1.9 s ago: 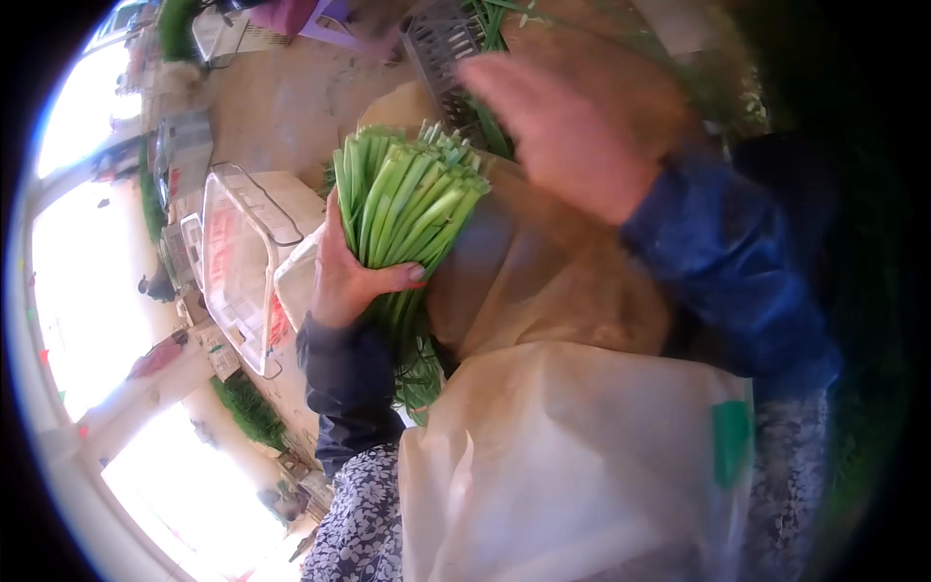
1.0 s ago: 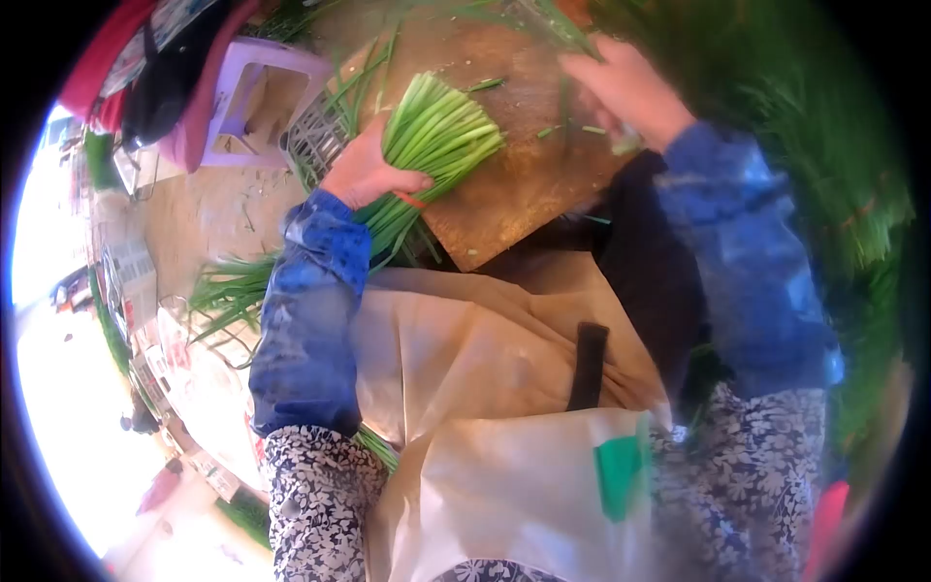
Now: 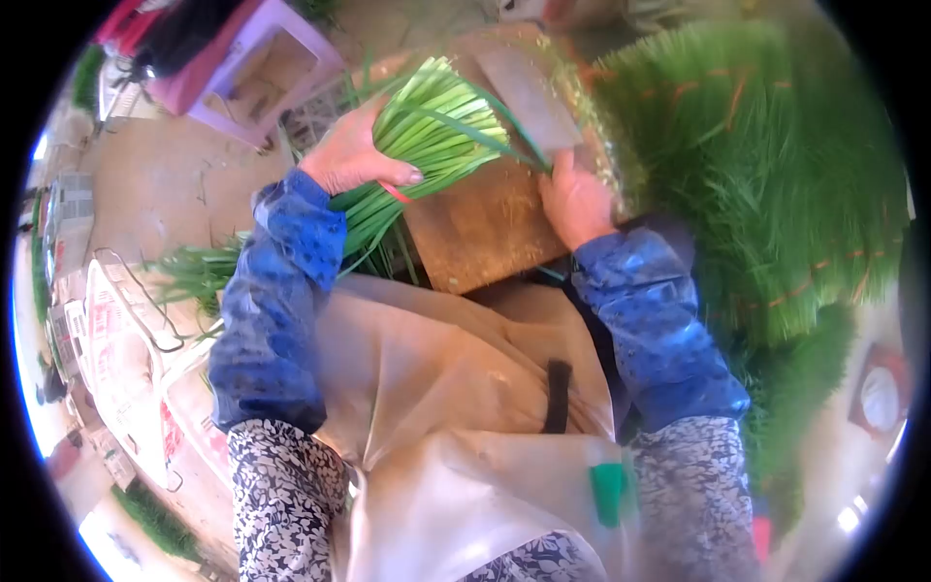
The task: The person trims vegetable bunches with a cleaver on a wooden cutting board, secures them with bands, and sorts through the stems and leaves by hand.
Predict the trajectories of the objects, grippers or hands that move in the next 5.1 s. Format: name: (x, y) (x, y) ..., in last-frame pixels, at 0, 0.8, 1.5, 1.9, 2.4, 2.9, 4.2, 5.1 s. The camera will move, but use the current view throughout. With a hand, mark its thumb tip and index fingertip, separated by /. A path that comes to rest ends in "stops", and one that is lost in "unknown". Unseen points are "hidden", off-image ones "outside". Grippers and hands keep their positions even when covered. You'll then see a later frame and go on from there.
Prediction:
bunch of green chives tied with a red band: (396, 178) outside (176, 152) (259, 401) (326, 404) (322, 403) (357, 397) (342, 341)
left hand: (413, 174)/(413, 99) (544, 24)/outside (78, 206)/(108, 100) (274, 524)/(252, 434) (317, 453)/(259, 392) (340, 483)/(254, 430) (347, 466)/(336, 462) (208, 453)/(179, 436)
right hand: (543, 179)/(559, 170) outside unknown

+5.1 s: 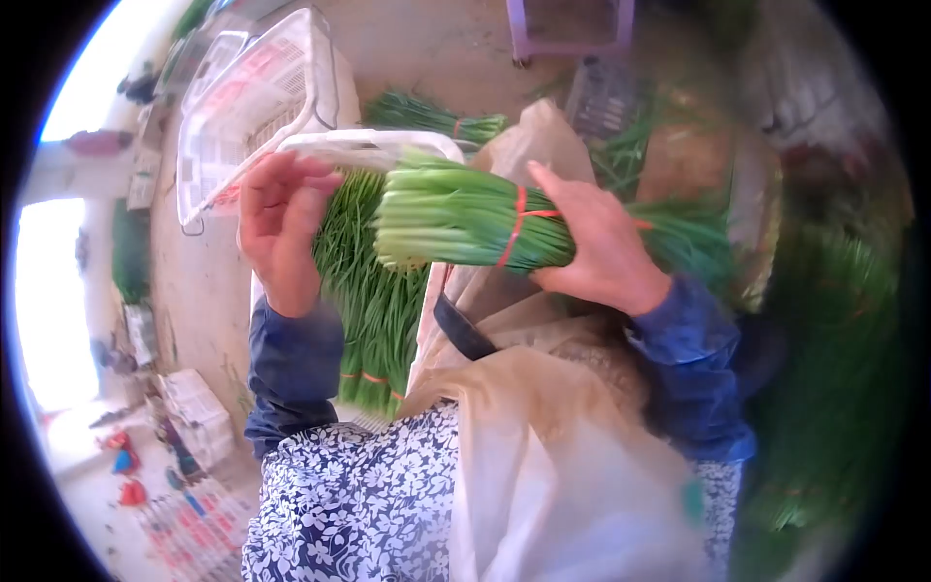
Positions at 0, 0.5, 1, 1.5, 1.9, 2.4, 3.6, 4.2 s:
bunch of green chives tied with a red band: (527, 226) (618, 123) hidden (528, 232) (543, 237) (554, 241) (579, 244) (584, 259)
left hand: (325, 194)/(312, 156) (612, 200)/(600, 89) unknown
right hand: (546, 270)/(534, 171) (648, 233)/(710, 100) (790, 218)/(874, 177) (576, 258)/(608, 220) (578, 219)/(588, 205) (601, 239)/(612, 218) (639, 228)/(651, 219) (601, 271)/(624, 249)

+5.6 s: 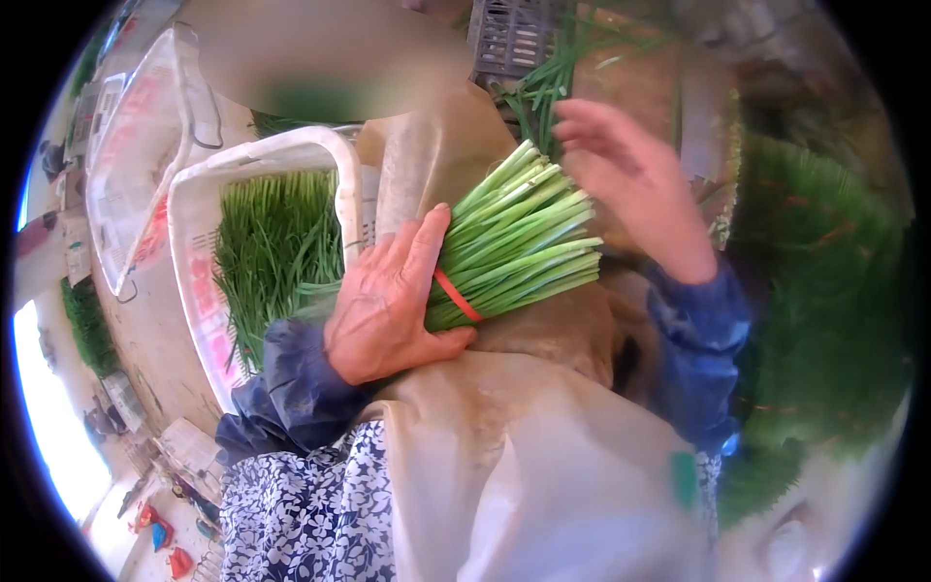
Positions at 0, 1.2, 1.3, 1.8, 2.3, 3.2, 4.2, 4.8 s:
bunch of green chives tied with a red band: (463, 276) (472, 261) (475, 238) (645, 115) (623, 136) (609, 129) (592, 130) (600, 147)
steel cleaver: (703, 145) (703, 145) (703, 145) (701, 132) (719, 201) (698, 155) (664, 177) (676, 165)
left hand: (459, 329)/(439, 205) (465, 308)/(448, 169) (472, 274)/(461, 126) (671, 147)/(700, 95) (619, 174)/(660, 121) (627, 156)/(630, 114) (611, 164)/(641, 119) (622, 175)/(628, 136)
right hand: (576, 156)/(581, 115) (561, 192)/(542, 207) (592, 191)/(587, 176) (679, 174)/(695, 157) (711, 222)/(704, 224) (691, 194)/(688, 207) (655, 205)/(655, 215) (675, 209)/(672, 216)

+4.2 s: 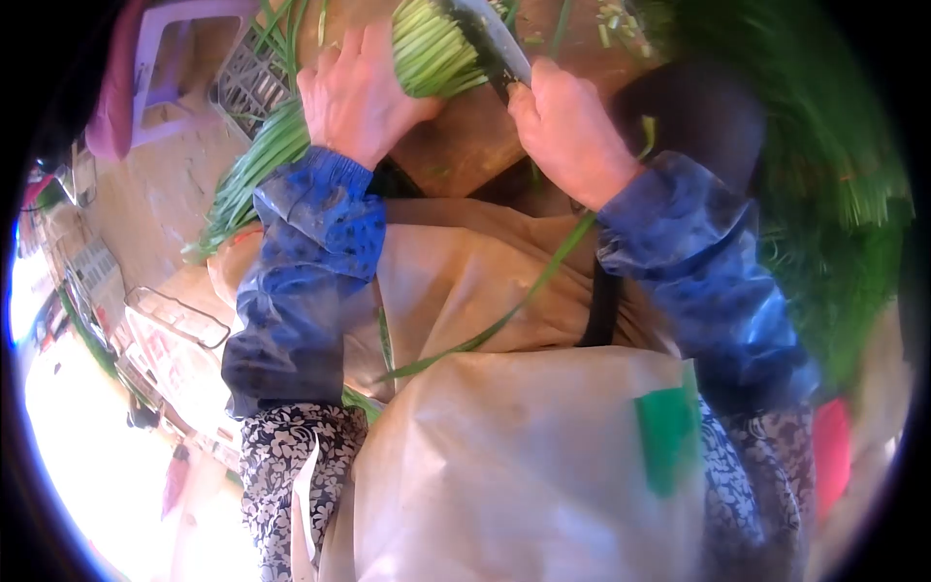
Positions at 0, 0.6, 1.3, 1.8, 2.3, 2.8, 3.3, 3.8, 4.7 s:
bunch of green chives tied with a red band: (364, 99) (392, 99) (403, 110) (397, 100) (278, 200) (154, 304) (118, 316) (267, 276) (285, 206)
steel cleaver: (492, 41) (539, 14) (510, 44) (491, 35) (516, 15) (776, 95) stops
left hand: (427, 94)/(392, 24) (442, 96)/(417, 43) (447, 114)/(406, 33) (442, 106)/(403, 40) (348, 205)/(233, 138) (174, 318)/(74, 298) (130, 252)/(91, 260) (285, 225)/(262, 210) (265, 202)/(257, 187)
right hand: (506, 87)/(526, 92) (539, 63)/(553, 68) (527, 82)/(548, 82) (552, 79)/(554, 76) (545, 116)/(536, 69) (212, 305)/(167, 263) (301, 125)/(258, 118) (600, 237)/(548, 218) (556, 206)/(505, 177)

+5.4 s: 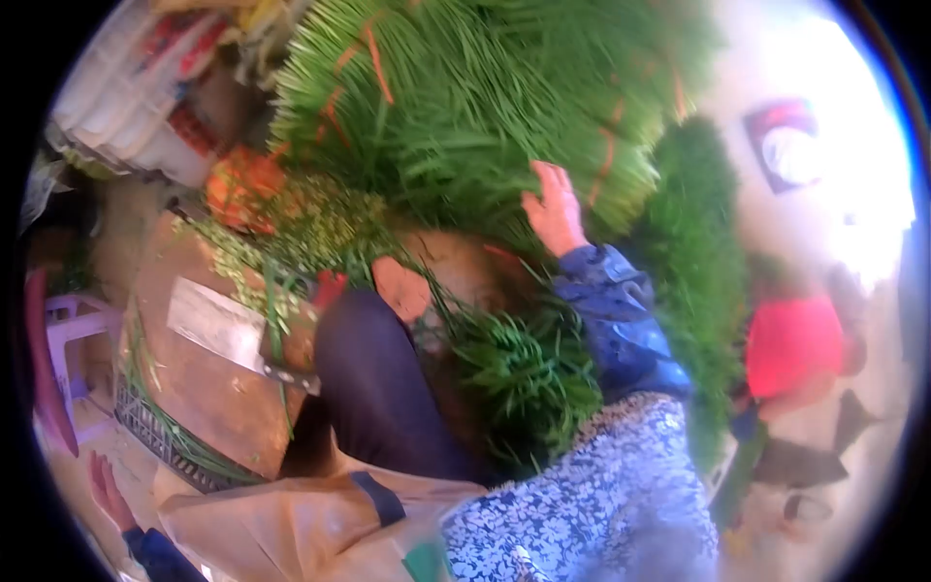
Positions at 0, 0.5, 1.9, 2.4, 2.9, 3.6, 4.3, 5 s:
steel cleaver: (225, 327) (225, 327) (225, 327) (225, 327) (225, 327) (225, 327) (261, 328) (217, 378)
bunch of green chives tied with a red band: hidden outside (69, 424) (171, 359) (155, 364) (186, 362) (212, 383) (213, 376)
left hand: (101, 464)/(92, 449) (127, 435)/(117, 418) (135, 424)/(75, 369) (179, 388)/(136, 349) (180, 387)/(134, 351) (204, 429)/(153, 383) (246, 432)/(182, 390) (247, 392)/(196, 369)
right hand: (526, 195)/(532, 162) (412, 16)/outside (206, 273)/(204, 242) (303, 526)/(279, 518) (418, 556)/(402, 539) (343, 511)/(319, 496) (279, 351)/(277, 326) (267, 406)/(278, 395)

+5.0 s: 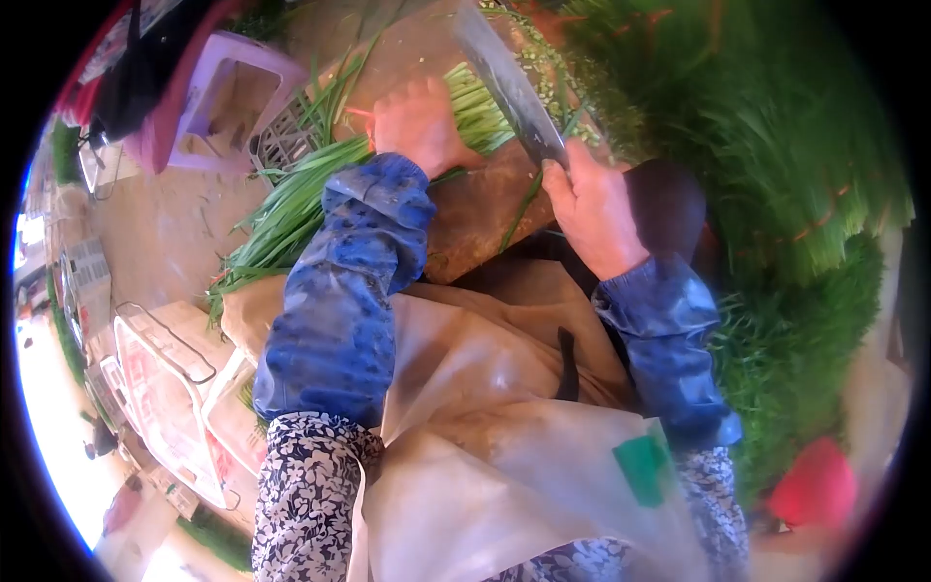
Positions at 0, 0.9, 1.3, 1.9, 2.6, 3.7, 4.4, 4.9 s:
steel cleaver: (516, 95) (494, 66) (493, 53) (569, 81) (553, 91) (505, 92) (465, 65) (460, 63)
bunch of green chives tied with a red band: (371, 153) (375, 161) (367, 148) (403, 158) (398, 151) (398, 148) (364, 124) (115, 239)
left hand: (476, 155)/(432, 94) (478, 151)/(449, 100) (483, 143)/(453, 88) (467, 159)/(443, 87) (435, 153)/(415, 51) (415, 166)/(385, 78) (389, 138)/(348, 68) (84, 377)/(63, 332)
right hand: (547, 166)/(565, 166) (527, 118)/(546, 131) (525, 110)/(536, 119) (591, 130)/(596, 134) (561, 133)/(569, 136) (531, 132)/(541, 136) (512, 120)/(510, 101) (461, 160)/(456, 127)

